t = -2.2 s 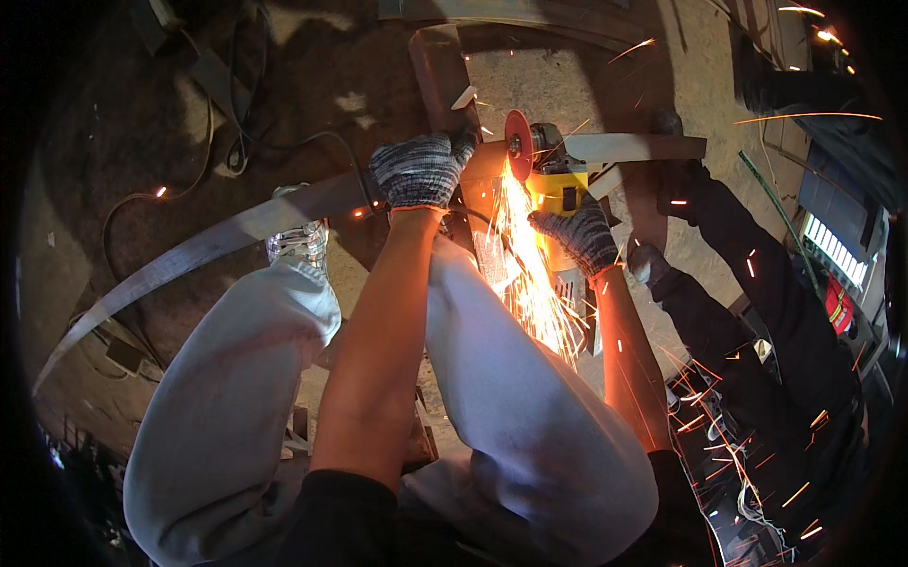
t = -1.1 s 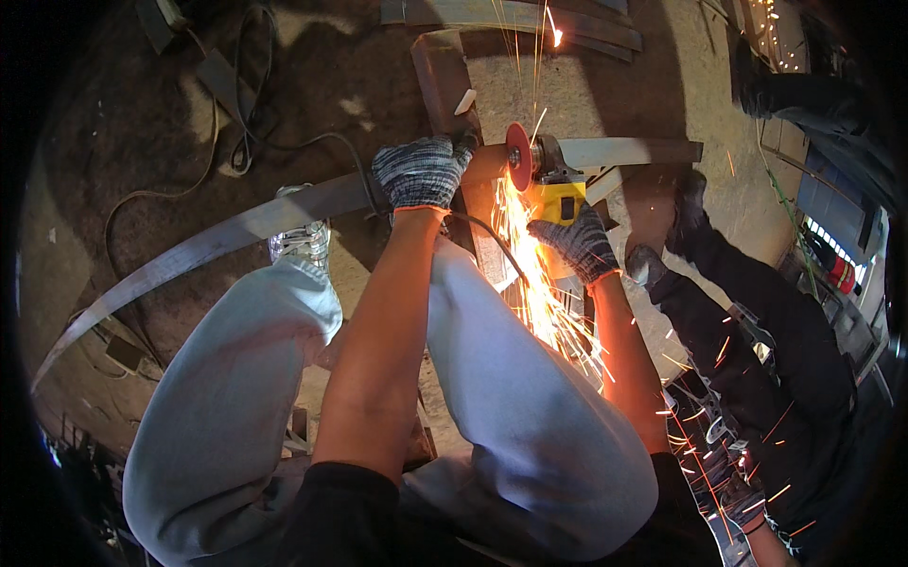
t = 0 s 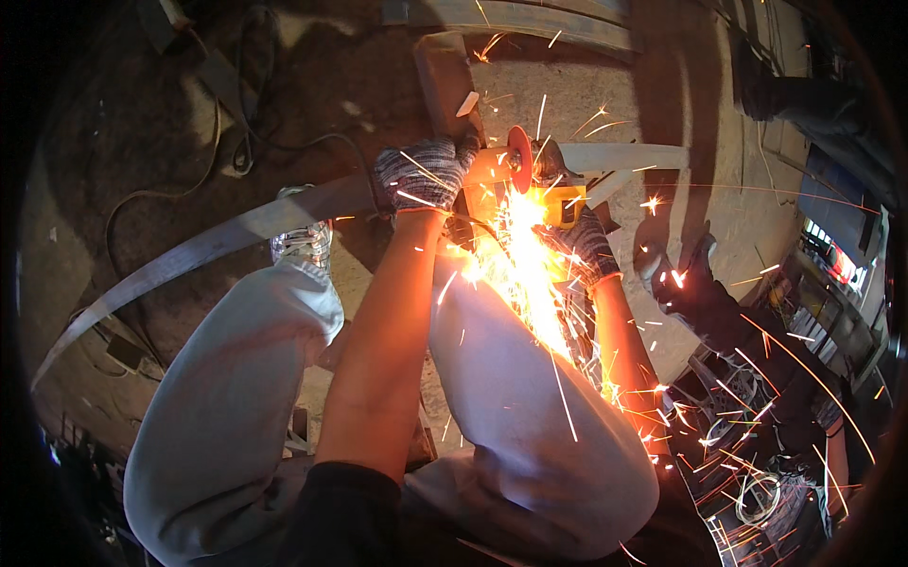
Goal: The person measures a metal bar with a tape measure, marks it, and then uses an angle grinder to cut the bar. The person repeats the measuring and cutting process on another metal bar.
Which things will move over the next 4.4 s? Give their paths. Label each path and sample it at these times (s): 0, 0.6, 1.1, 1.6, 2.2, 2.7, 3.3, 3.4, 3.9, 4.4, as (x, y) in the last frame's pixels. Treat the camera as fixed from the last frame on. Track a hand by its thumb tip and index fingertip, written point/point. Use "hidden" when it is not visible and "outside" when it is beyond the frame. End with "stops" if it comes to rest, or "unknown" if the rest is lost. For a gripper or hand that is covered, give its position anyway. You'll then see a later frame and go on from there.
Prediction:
yellow angle grinder with red disc: (559, 207) (605, 280) (684, 350) (661, 354) (637, 338) (594, 328) (568, 294) (570, 292) (562, 294) (574, 288)
long flat metal bar: (291, 214) (295, 204) (333, 197) (286, 217) (324, 197) (324, 197) (316, 195) (294, 194) (327, 183) (359, 176)
left hand: (471, 141)/(441, 151) (477, 144)/(451, 155) (570, 132)/(529, 138) (397, 147)/(378, 128) (314, 192)/(308, 182) (400, 154)/(393, 133) (262, 300)/(235, 280) (228, 269)/(206, 252) (313, 203)/(304, 178) (374, 192)/(371, 154)
right hand: (539, 223)/(544, 202) (579, 290)/(580, 271) (623, 335)/(621, 289) (646, 342)/(606, 286) (590, 313)/(559, 267) (546, 307)/(544, 287) (537, 276)/(531, 265) (538, 272)/(533, 263) (535, 281)/(527, 269) (546, 274)/(538, 262)

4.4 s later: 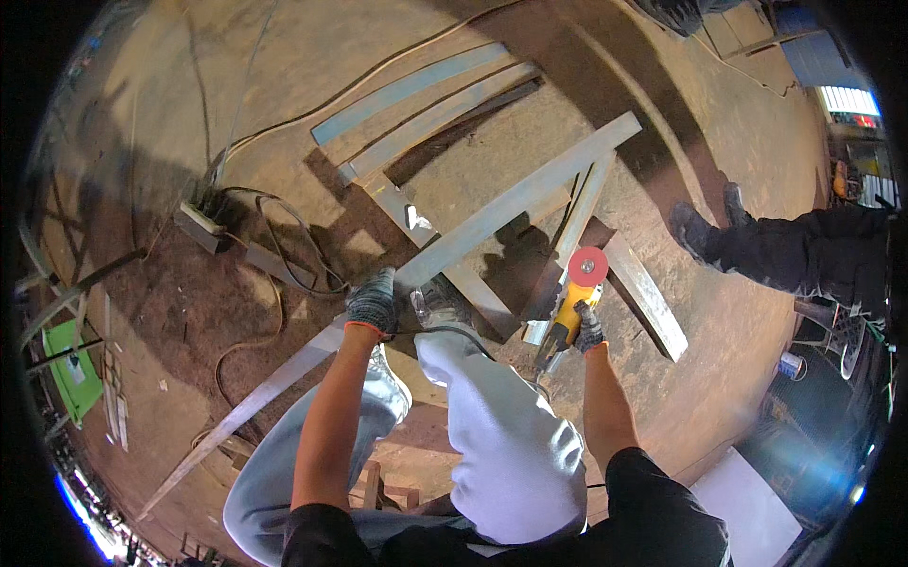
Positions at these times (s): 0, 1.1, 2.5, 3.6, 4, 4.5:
yellow angle grinder with red disc: (575, 303) (574, 327) (595, 300) stops
long flat metal bar: (380, 295) (418, 263) (379, 307) stops
orange tape measure with green blade: hidden hidden hidden (563, 345) (446, 297) (395, 318)
left hand: (398, 302)/(386, 277) (400, 283)/(387, 267) (319, 327)/(298, 283) (594, 382)/(569, 325) (461, 317)/(454, 276) (401, 339)/(404, 307)
right hand: (577, 304)/(569, 298) (562, 339)/(566, 335) unknown

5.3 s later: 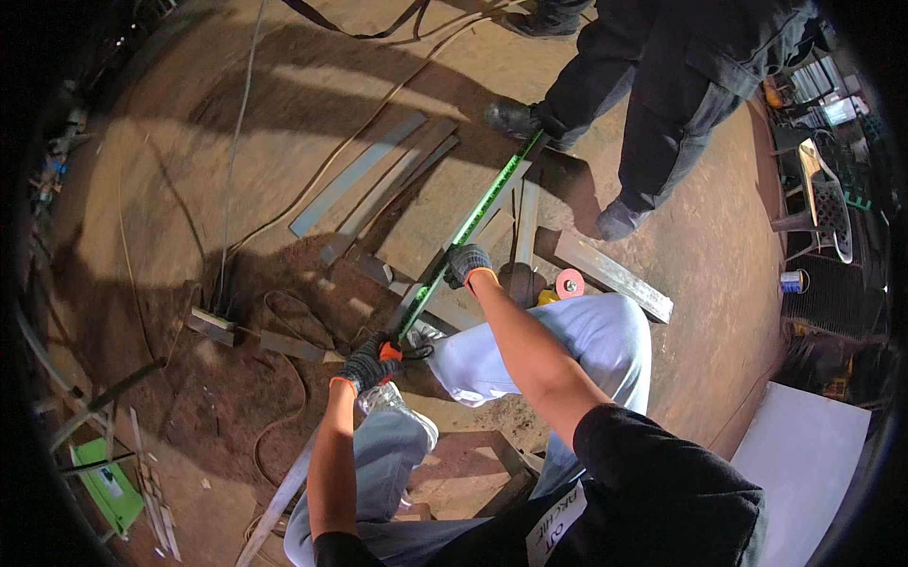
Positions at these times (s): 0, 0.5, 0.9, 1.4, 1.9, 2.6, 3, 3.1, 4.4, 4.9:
small white chalk piece: (387, 272) (387, 272) (387, 272) (387, 272) (387, 272) (387, 272) (387, 272) (387, 272) (391, 269) (450, 283)
left hand: (396, 366)/(393, 340) (399, 358)/(397, 331) (393, 357)/(389, 333) (399, 361)/(396, 338) (420, 333)/(406, 324) (394, 342)/(396, 337) (394, 344)/(395, 339) (396, 345)/(394, 341) (414, 328)/(400, 340) (392, 349)/(398, 334)
right hand: (447, 261)/(443, 266) (459, 264)/(458, 270) (473, 278)/(475, 271) (462, 275)/(471, 278) (452, 262)/(469, 263) (471, 237)/(475, 220) (469, 236)/(472, 220) (473, 235)/(474, 220) (400, 270)/(403, 263) (465, 285)/(466, 277)

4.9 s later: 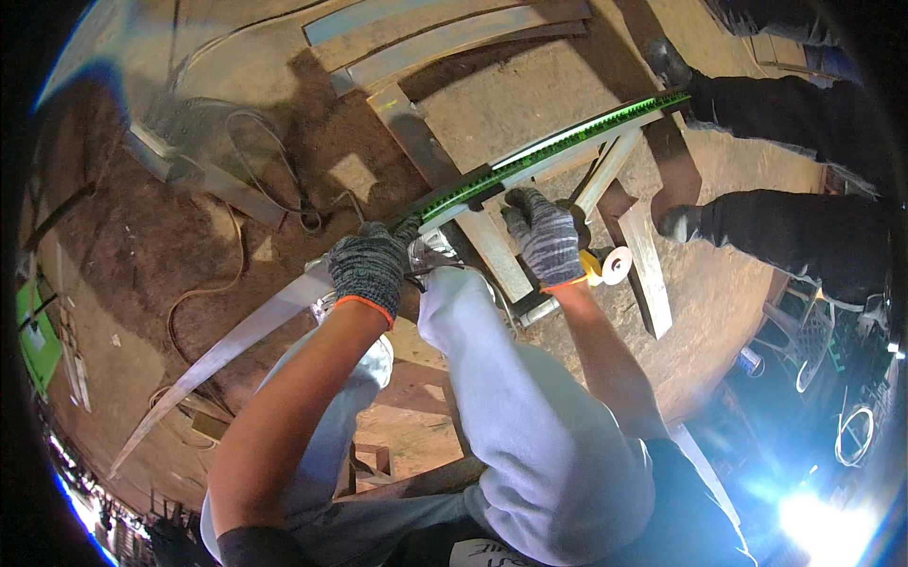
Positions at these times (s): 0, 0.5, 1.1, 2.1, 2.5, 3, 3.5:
orange tape measure with green blade: (380, 255) (383, 253) (382, 269) (372, 244) (391, 239) (389, 267) (389, 267)
small white chalk piece: (508, 206) (505, 172) (501, 178) (493, 174) (496, 174) (488, 201) (487, 196)
left hand: (375, 247)/(389, 225) (392, 254)/(391, 230) (452, 195)/(447, 179) (375, 263)/(395, 231) (417, 244)/(427, 206) (431, 205)/(459, 178) (429, 209)/(456, 185)
right hand: (512, 206)/(515, 196) (516, 182)/(518, 170) (511, 189)/(511, 172) (503, 184)/(502, 169) (506, 184)/(507, 169) (494, 210)/(498, 196) (489, 209)/(495, 196)

